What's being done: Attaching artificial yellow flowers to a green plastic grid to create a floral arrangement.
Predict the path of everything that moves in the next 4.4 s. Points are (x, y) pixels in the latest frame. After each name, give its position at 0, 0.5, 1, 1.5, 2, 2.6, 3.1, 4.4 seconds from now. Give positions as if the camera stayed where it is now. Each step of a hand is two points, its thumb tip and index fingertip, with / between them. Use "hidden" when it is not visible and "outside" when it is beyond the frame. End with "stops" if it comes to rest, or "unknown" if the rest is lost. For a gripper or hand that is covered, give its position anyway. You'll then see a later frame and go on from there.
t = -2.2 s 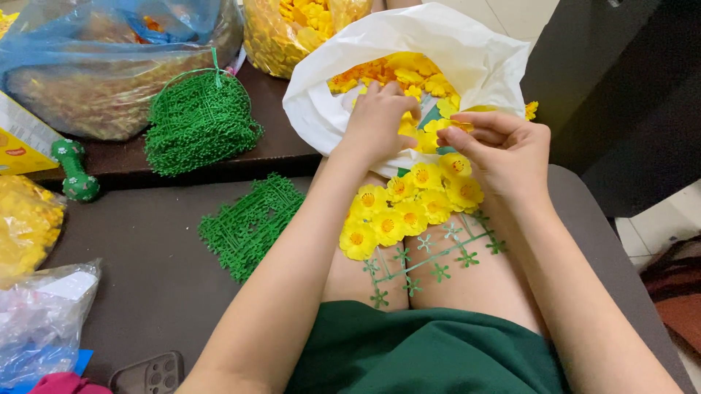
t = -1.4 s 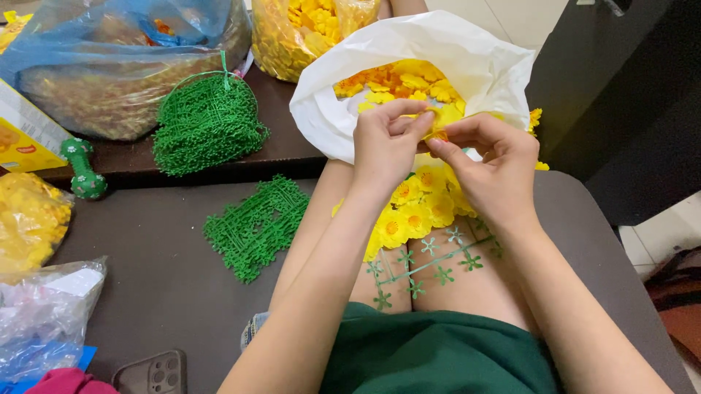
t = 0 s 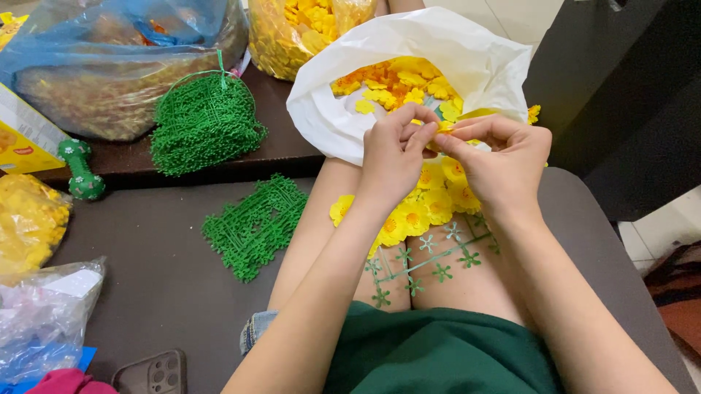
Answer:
yellow artificial flower: (440, 127) (437, 124) (440, 121) (482, 129) (538, 131) (457, 106) (452, 117) (429, 134)
left hand: (433, 126)/(440, 124) (428, 122)/(434, 119) (436, 124)/(439, 114) (450, 108)/(447, 117) (485, 105)/(480, 112) (415, 119)/(405, 115) (409, 121)/(411, 134) (417, 128)/(414, 121)
right hand: (435, 137)/(451, 130) (436, 134)/(447, 129) (433, 132)/(447, 125) (473, 132)/(483, 116) (525, 130)/(535, 122) (425, 133)/(453, 102) (428, 147)/(445, 107) (430, 141)/(437, 139)

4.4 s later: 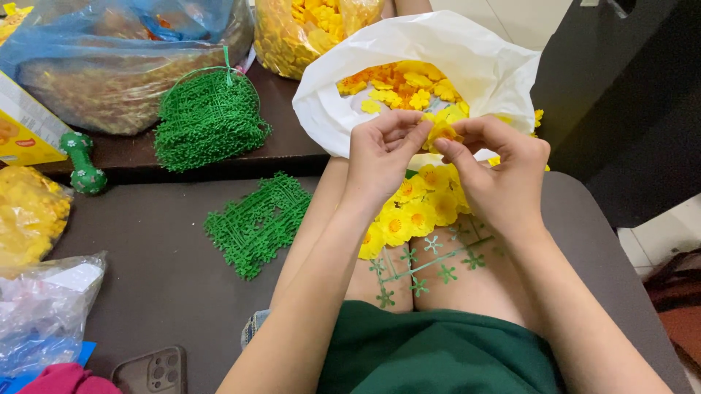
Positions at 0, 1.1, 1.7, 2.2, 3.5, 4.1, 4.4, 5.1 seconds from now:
green plastic grid with yellow flowers: (427, 230) (427, 230) (427, 188) (436, 202) (439, 203) (442, 206) stops
yellow artificial flower: (441, 132) (485, 120) (544, 100) (482, 128) (435, 135) (435, 139) (437, 138) (439, 130)
left hand: (430, 126)/(426, 119) (421, 144)/(409, 151) (386, 148)/(370, 159) (419, 124)/(403, 141) (426, 132)/(433, 116) (425, 135)/(434, 122) stops
right hand: (443, 139)/(451, 137) (478, 131)/(488, 112) (534, 102)/(541, 94) (480, 138)/(492, 115) (436, 133)/(440, 136) (441, 136)/(446, 144) (443, 135)/(450, 144) (442, 130)/(453, 133)

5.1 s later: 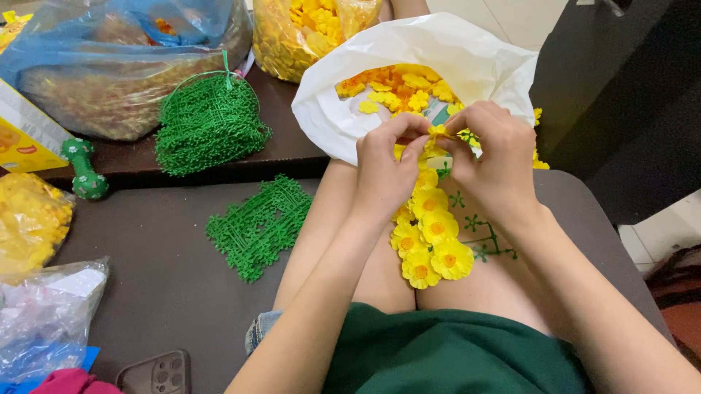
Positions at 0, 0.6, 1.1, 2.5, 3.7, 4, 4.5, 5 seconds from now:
green plastic grid with yellow flowers: (442, 210) (449, 197) (414, 237) stops
yellow artificial flower: (437, 134) (455, 127) (430, 177) stops
yellow artificial flower: hidden hidden hidden (432, 120) (500, 123) (501, 105) (479, 117) (449, 129)
left hand: (424, 135)/(432, 127) (422, 108)/(412, 137) (366, 93)/(351, 90) (421, 115)/(427, 107) (449, 103)/(445, 105) (450, 102)/(439, 99) (431, 118)/(424, 114) (447, 117)/(444, 113)
right hand: (441, 133)/(451, 137) (458, 131)/(462, 135) (416, 97)/(417, 100) (440, 122)/(443, 120) (485, 127)/(494, 118) (483, 116)/(503, 96) (460, 121)/(474, 104) (443, 138)/(456, 124)

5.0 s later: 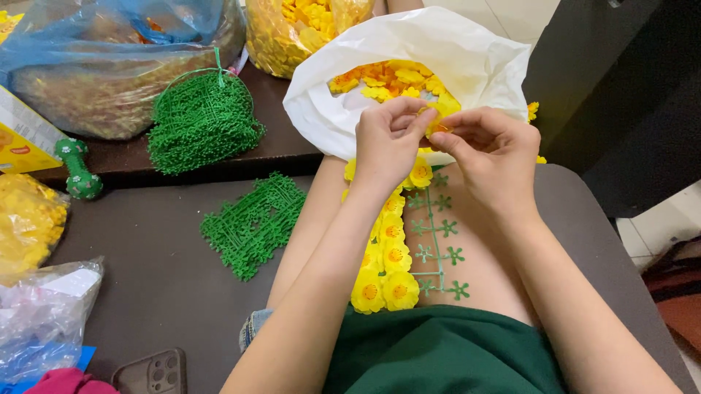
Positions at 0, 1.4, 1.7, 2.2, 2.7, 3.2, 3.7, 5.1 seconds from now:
green plastic grid with yellow flowers: (405, 232) (405, 232) (405, 232) (405, 232) (405, 233) (407, 230) (410, 225) (423, 227)
yellow artificial flower: (436, 123) (453, 116) (444, 124) (448, 120) (477, 130) (449, 159) (431, 161) (451, 158)
left hand: (434, 111)/(432, 107) (440, 95)/(437, 91) (437, 110)/(436, 102) (441, 119)/(443, 111) (441, 152)/(435, 163) (427, 158)/(440, 153) (429, 142)/(433, 140) (437, 155)/(453, 147)
right hand: (429, 132)/(443, 118) (446, 126)/(466, 110) (439, 132)/(453, 117) (442, 130)/(455, 119) (476, 140)/(483, 123) (444, 166)/(456, 157) (436, 160)/(440, 163) (456, 155)/(463, 166)

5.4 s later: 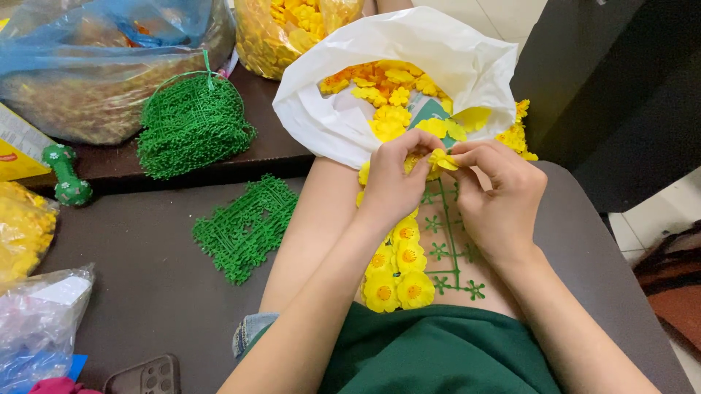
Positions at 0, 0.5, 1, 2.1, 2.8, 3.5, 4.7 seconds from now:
yellow artificial flower: (441, 161) (446, 162) (452, 166) (461, 172) stops
yellow artificial flower: hidden hidden hidden hidden (418, 113) (420, 123) (477, 96)
left hand: (430, 156)/(441, 148) (433, 158)/(443, 152) (435, 161)/(448, 158) (366, 72)/(361, 75) (411, 112)/(410, 105) (415, 122)/(419, 116) (444, 109)/(436, 116)
right hand: (445, 158)/(453, 167) (450, 164)/(460, 161) (456, 168)/(463, 157) (399, 78)/(397, 80) (422, 119)/(426, 109) (418, 125)/(422, 117) (454, 128)/(469, 82)

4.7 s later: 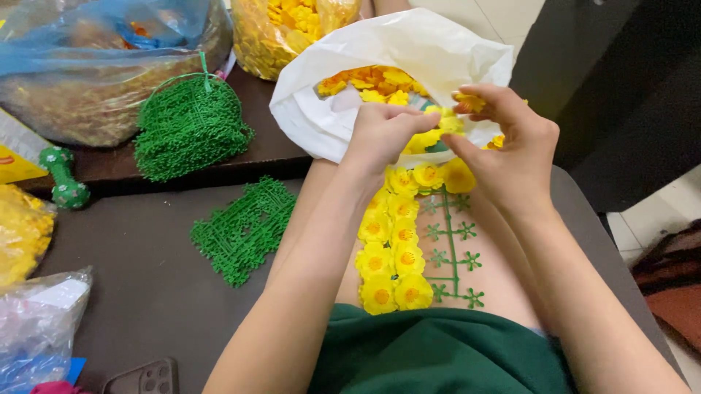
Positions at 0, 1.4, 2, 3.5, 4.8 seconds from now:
yellow artificial flower: (470, 103) (414, 123) (427, 127) (438, 135) (437, 137)
left hand: (438, 115)/(430, 121) (404, 117)/(404, 111) (416, 127)/(420, 122) (430, 132)/(426, 131) (433, 139)/(422, 142)
right hand: (447, 135)/(461, 90) (409, 138)/(414, 126) (418, 132)/(434, 116) (441, 146)/(441, 139) (443, 161)/(457, 119)

